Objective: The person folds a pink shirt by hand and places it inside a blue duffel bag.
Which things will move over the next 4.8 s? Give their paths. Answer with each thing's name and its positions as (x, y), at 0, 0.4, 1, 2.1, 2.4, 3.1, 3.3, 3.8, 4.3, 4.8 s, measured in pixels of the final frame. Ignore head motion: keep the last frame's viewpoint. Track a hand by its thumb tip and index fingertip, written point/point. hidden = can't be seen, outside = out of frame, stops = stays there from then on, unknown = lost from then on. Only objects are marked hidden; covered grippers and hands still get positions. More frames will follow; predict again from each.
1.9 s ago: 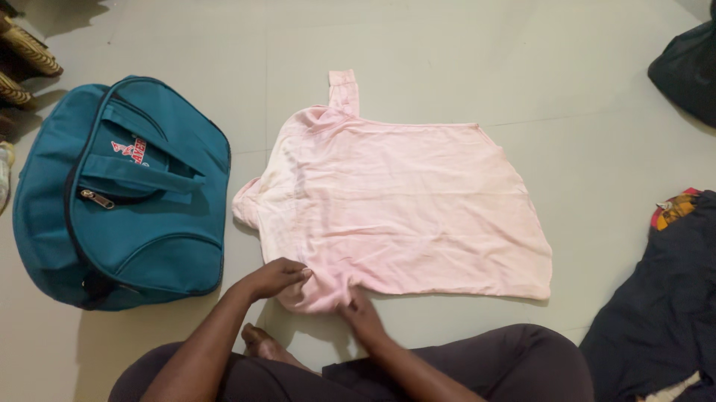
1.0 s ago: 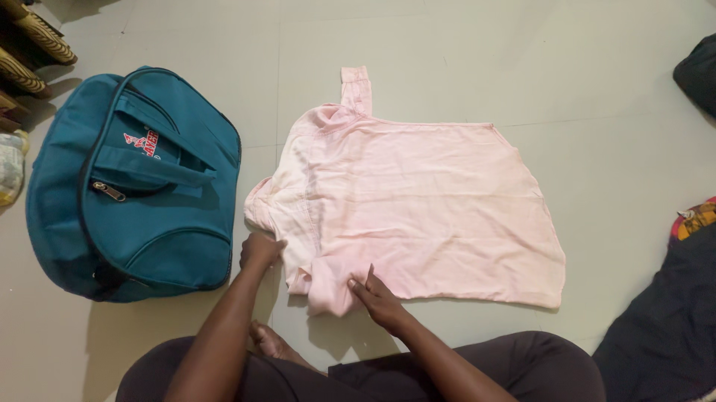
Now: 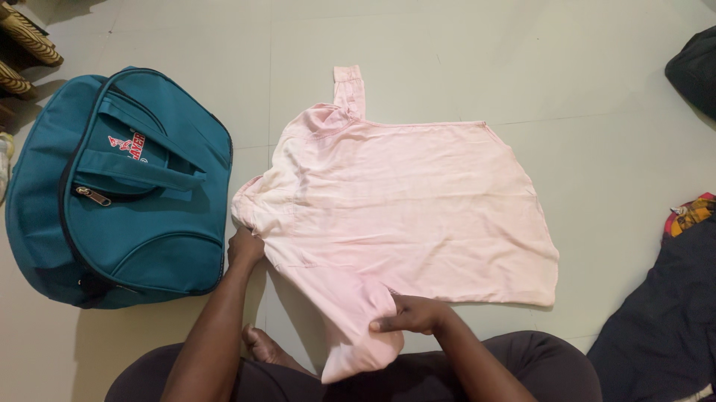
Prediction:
pink shirt: (399, 212) (397, 210) (395, 215) (387, 212) (385, 211) (386, 211) (388, 208) (393, 211) (392, 222) (391, 203)
left hand: (258, 237)/(251, 235) (259, 237)/(252, 235) (259, 241)/(240, 238) (265, 284)/(268, 283) (264, 285)/(273, 282) (289, 292)/(291, 286) (279, 281)/(279, 279) (263, 280)/(278, 267) (260, 299)/(260, 297) (275, 235)/(278, 239)
right hand: (373, 331)/(363, 298) (375, 390)/(350, 372) (387, 397)/(383, 387) (472, 276)/(472, 270) (541, 270)/(536, 266) (549, 247)/(549, 239) (563, 244)/(559, 234) (572, 255)/(564, 244) (552, 296)/(546, 293) (547, 221)/(546, 220)

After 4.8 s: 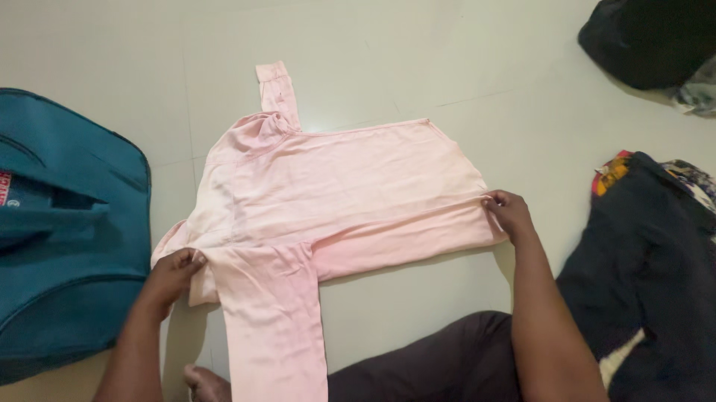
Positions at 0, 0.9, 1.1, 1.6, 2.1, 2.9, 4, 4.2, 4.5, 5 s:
pink shirt: (330, 207) (327, 205) (326, 206) (332, 206) (328, 210) (327, 208) (326, 199) (320, 203) (314, 206) (325, 209)
left hand: (205, 262)/(209, 265) (197, 292)/(191, 287) (197, 289)/(187, 285) (203, 296)/(191, 289) (204, 274)/(190, 267) (232, 254)/(233, 240) (233, 232)/(223, 229) (230, 230)/(215, 228) (223, 233)/(208, 232) (226, 266)/(225, 258)
right hand: (485, 202)/(483, 201) (490, 230)/(494, 217) (490, 231)/(496, 215) (473, 235)/(482, 219) outside (385, 232)/(399, 218) (432, 137)/(428, 122) (387, 73)/(375, 57) (435, 102)/(419, 105) (461, 247)/(453, 235)

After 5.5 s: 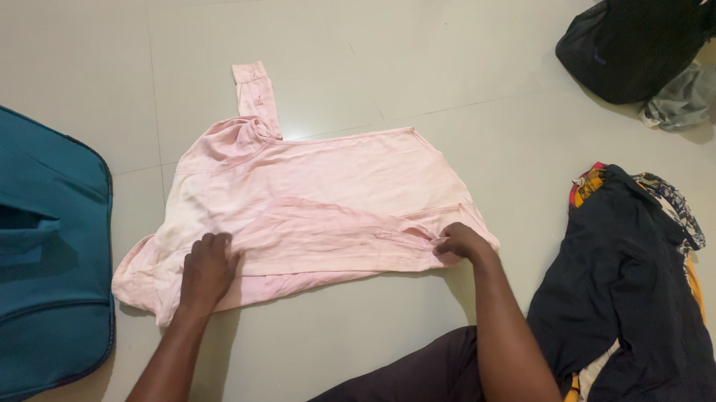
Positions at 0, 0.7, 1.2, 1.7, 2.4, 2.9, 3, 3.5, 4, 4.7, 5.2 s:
pink shirt: (313, 217) (312, 216) (336, 208) (333, 208) (308, 215) (315, 214) (312, 218) (325, 212) (333, 210) (323, 216) (318, 237)
left hand: (240, 254)/(227, 241) (229, 252)/(221, 248) (198, 248)/(191, 245) (200, 258)/(192, 255) (306, 275)/(301, 240) (307, 275)/(303, 239) (302, 276)/(297, 240) (332, 259)/(321, 226) (258, 253)/(241, 224) (271, 264)/(253, 234) (276, 285)/(256, 255)
right hand: (437, 250)/(445, 240) (453, 238)/(454, 224) (437, 228)/(441, 223) (438, 232)/(442, 223) (488, 219)/(488, 214) (370, 247)/(373, 217) (390, 235)/(396, 207) (382, 227)/(385, 202) (360, 240)/(359, 211) (373, 247)/(376, 217) (398, 233)/(401, 228)

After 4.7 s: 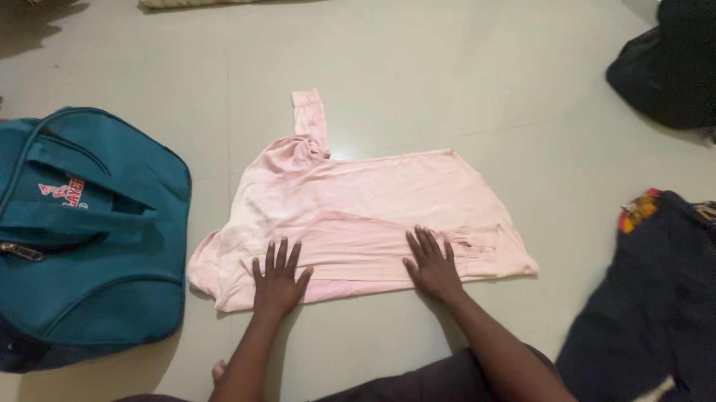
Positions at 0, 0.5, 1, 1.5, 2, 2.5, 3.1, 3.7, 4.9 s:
pink shirt: (360, 228) (354, 247) (345, 253) (365, 249) (377, 266) (371, 280) (357, 275) (356, 272) (379, 276)
left hand: (311, 269)/(297, 240) (314, 288)/(298, 260) (243, 196)/(228, 191) (272, 175)/(256, 179) (266, 206)/(263, 210) (252, 253)/(253, 252) (243, 279)/(243, 276) (240, 279)/(241, 276) (251, 271)/(242, 275)
right hand: (405, 260)/(410, 232) (431, 249)/(434, 245) (453, 176)/(460, 176) (457, 169)/(466, 173) (504, 212)/(508, 207) (516, 263)/(521, 252) (513, 282)/(509, 270) (520, 285)/(520, 272) (514, 256)/(516, 260)

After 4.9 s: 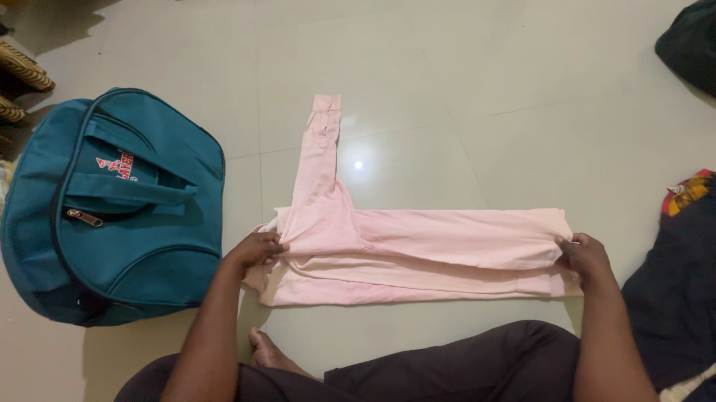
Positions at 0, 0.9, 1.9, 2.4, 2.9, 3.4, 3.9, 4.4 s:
pink shirt: (412, 255) (412, 251) (408, 255) (415, 259) (405, 255) (404, 260) (399, 261) (399, 259)
left hand: (288, 247)/(280, 251) (285, 231)/(279, 235) (291, 261)/(281, 259) (285, 260)/(270, 266) (313, 150)/(294, 146) (334, 136)/(330, 128) (336, 316)/(340, 290) (307, 238)/(295, 234)
right hand: (554, 237)/(556, 242) (553, 249)/(561, 224) (505, 237)/(516, 217) (424, 270)/(429, 260) (423, 258)/(431, 253) (422, 242)/(422, 242) (476, 206)/(443, 227) (467, 224)/(466, 222)

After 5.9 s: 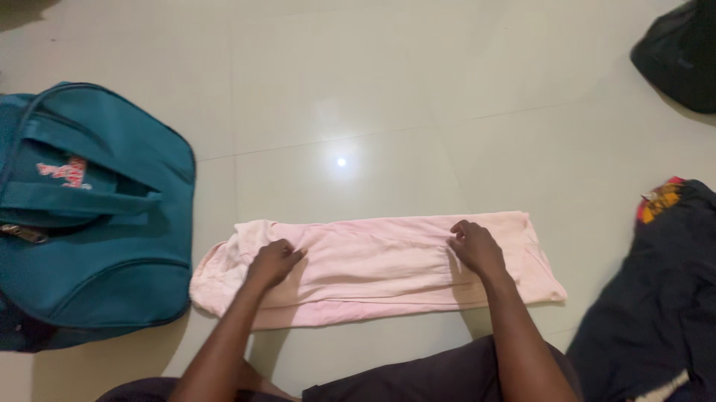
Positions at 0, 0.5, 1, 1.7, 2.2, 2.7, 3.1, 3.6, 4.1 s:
left hand: (302, 258)/(289, 260) (291, 250)/(280, 253) (248, 231)/(241, 233) (235, 242)/(235, 223) (231, 237)/(232, 233) (236, 238)/(236, 233) (234, 239)/(237, 233) (232, 241)/(233, 235) (238, 238)/(230, 230)
right hand: (450, 243)/(455, 234) (421, 255)/(424, 240) (421, 256)/(424, 240) (425, 256)/(426, 240) (470, 224)/(470, 221) (525, 208)/(531, 216) (521, 210)/(526, 222) (541, 211)/(545, 215) (528, 208)/(533, 222)

